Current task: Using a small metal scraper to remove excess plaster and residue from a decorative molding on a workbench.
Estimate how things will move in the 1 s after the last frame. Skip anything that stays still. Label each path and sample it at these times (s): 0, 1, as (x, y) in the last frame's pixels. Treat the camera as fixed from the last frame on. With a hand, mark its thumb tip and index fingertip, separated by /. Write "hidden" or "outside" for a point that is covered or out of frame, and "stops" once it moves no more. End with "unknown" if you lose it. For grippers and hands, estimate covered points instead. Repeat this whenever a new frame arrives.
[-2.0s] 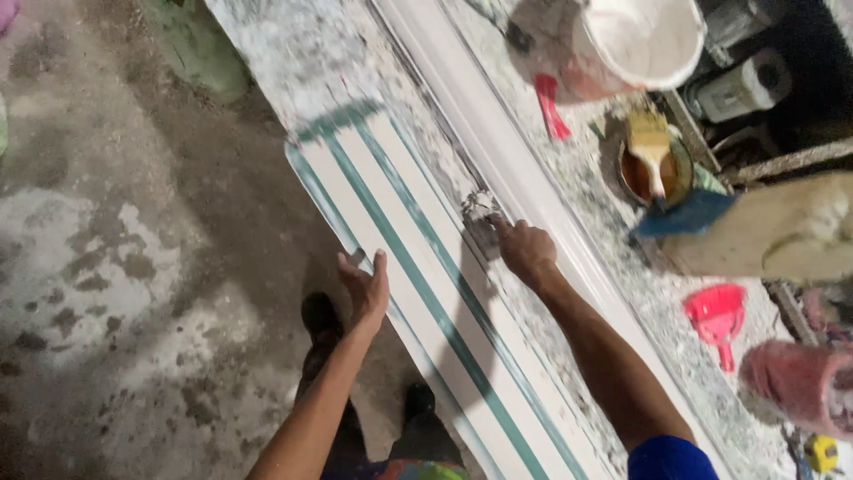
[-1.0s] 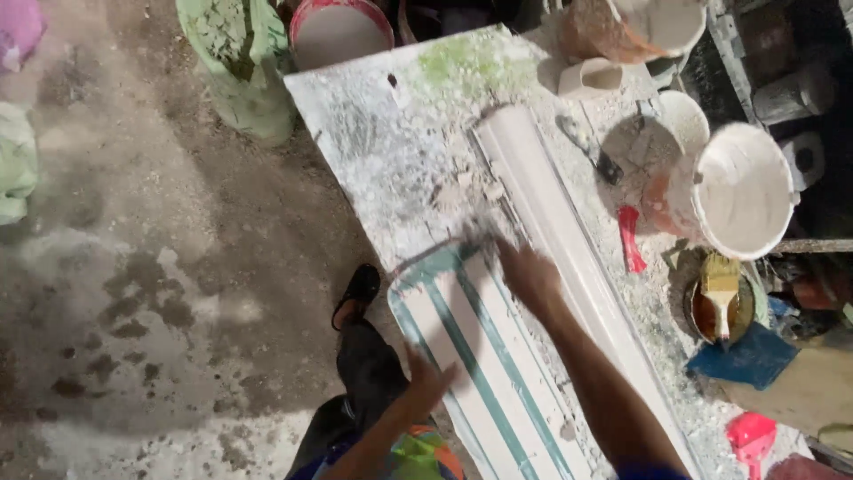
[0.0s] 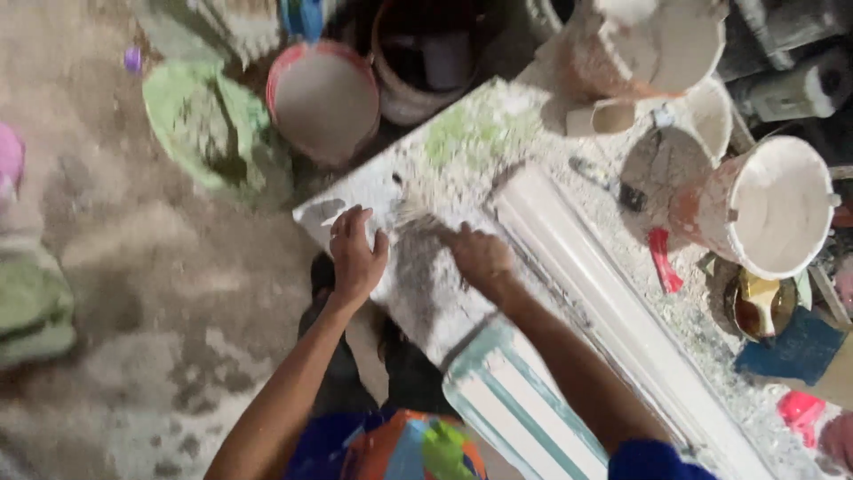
small metal scraper: (429, 225) (320, 189)
left hand: (378, 231)/(369, 214) (274, 181)/(286, 190)
right hand: (462, 253)/(443, 238) (339, 227)/(335, 211)

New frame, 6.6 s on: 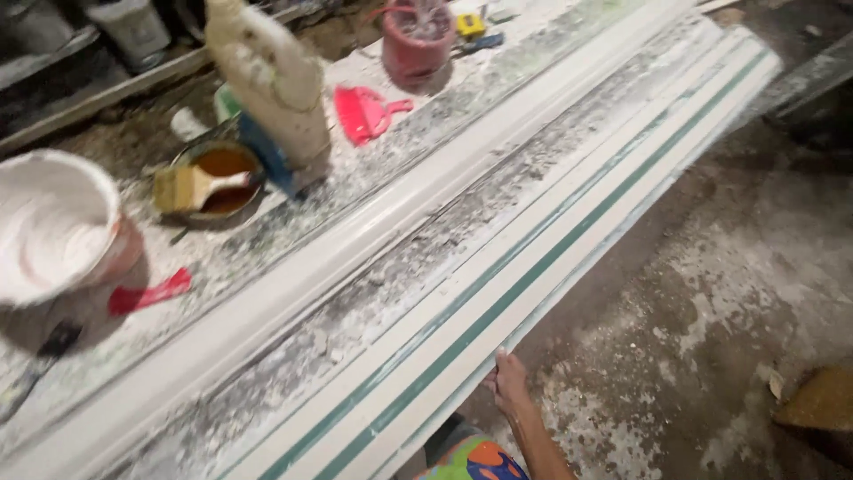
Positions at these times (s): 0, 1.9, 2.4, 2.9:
right hand: (501, 348)/(489, 352) (488, 361)/(484, 383) outside outside

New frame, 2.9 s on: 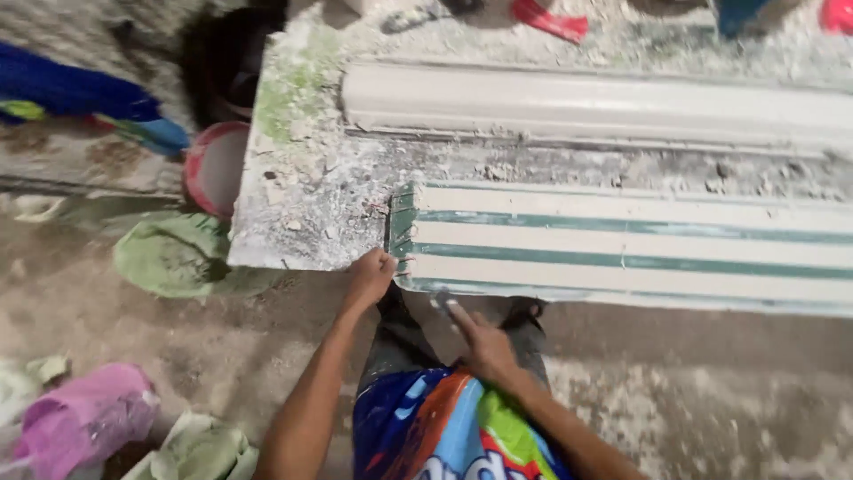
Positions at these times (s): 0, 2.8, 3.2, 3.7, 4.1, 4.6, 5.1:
small metal scraper: (446, 307) hidden hidden outside outside outside outside
left hand: (395, 260)/(393, 265) outside outside outside outside outside outside
right hand: (458, 337)/(449, 305) outside outside outside outside outside outside

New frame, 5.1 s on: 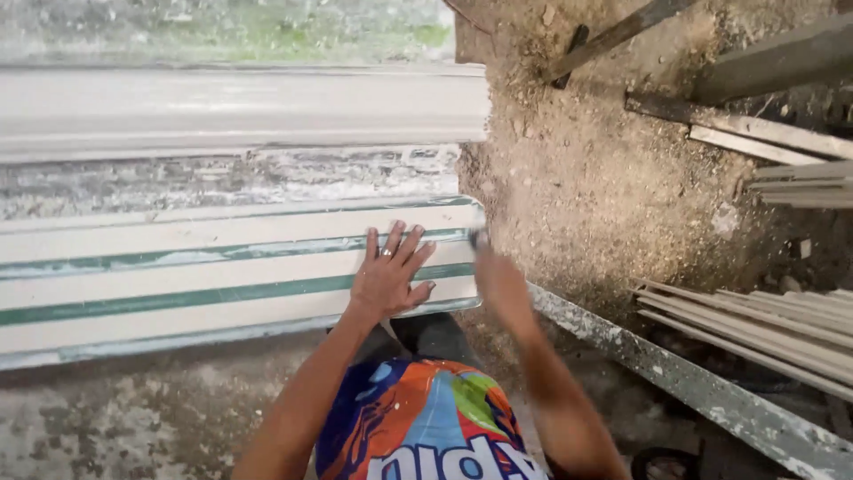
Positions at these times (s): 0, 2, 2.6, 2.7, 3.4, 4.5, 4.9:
small metal scraper: (478, 244) (481, 278) (417, 206) (371, 205) (263, 214) (56, 224) (61, 220)
left hand: (432, 283)/(435, 243) (430, 280)/(430, 238) (299, 254)/(240, 265) (293, 250)/(238, 264) (285, 256)/(238, 261) (79, 271)/(28, 281) (77, 271)/(20, 285)
right hand: (471, 268)/(474, 251) (488, 270)/(477, 278) (423, 218)/(420, 204) (378, 219)/(380, 205) (277, 222)/(269, 206) (67, 234)/(62, 223) (66, 225)/(67, 213)

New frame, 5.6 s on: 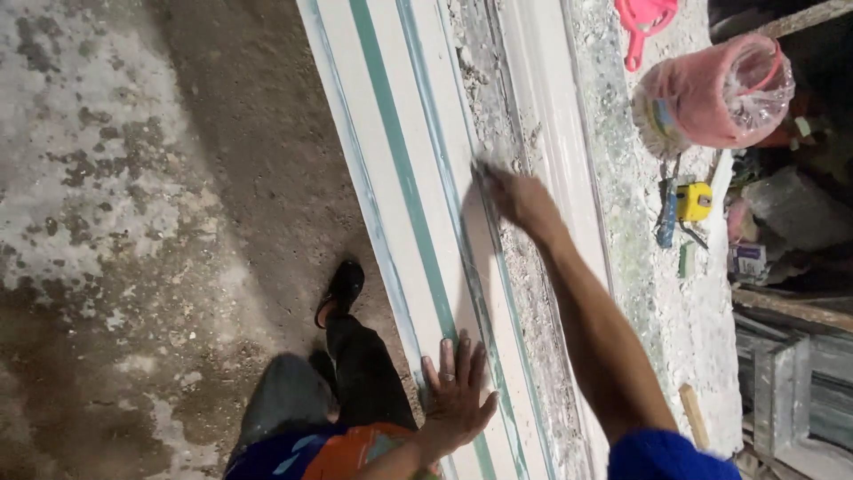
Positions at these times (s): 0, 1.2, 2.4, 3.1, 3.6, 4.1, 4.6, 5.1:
small metal scraper: (482, 173) outside outside outside outside outside outside outside
left hand: (493, 394)/(489, 357) outside outside outside outside outside outside outside
right hand: (490, 187)/(482, 176) outside outside outside outside outside outside outside

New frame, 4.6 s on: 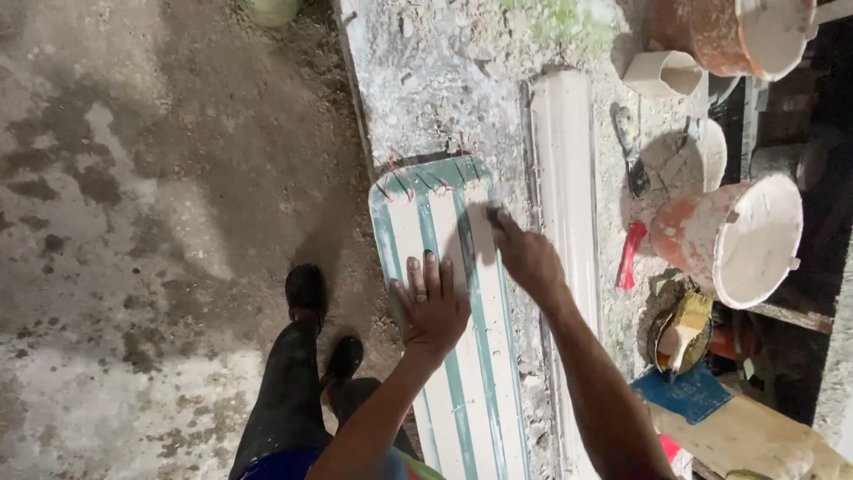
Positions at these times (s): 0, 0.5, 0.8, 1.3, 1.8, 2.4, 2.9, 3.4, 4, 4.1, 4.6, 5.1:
small metal scraper: (496, 217) (491, 175) (504, 251) (522, 397) outside outside outside outside outside outside outside outside
left hand: (461, 289)/(449, 257) (464, 289)/(449, 256) (463, 289)/(449, 258) (462, 300)/(450, 262) outside/(264, 477) outside outside outside outside outside outside outside
right hand: (487, 226)/(491, 210) (489, 199)/(491, 183) (493, 256)/(494, 241) (530, 407)/(526, 390) outside outside outside outside outside outside outside outside

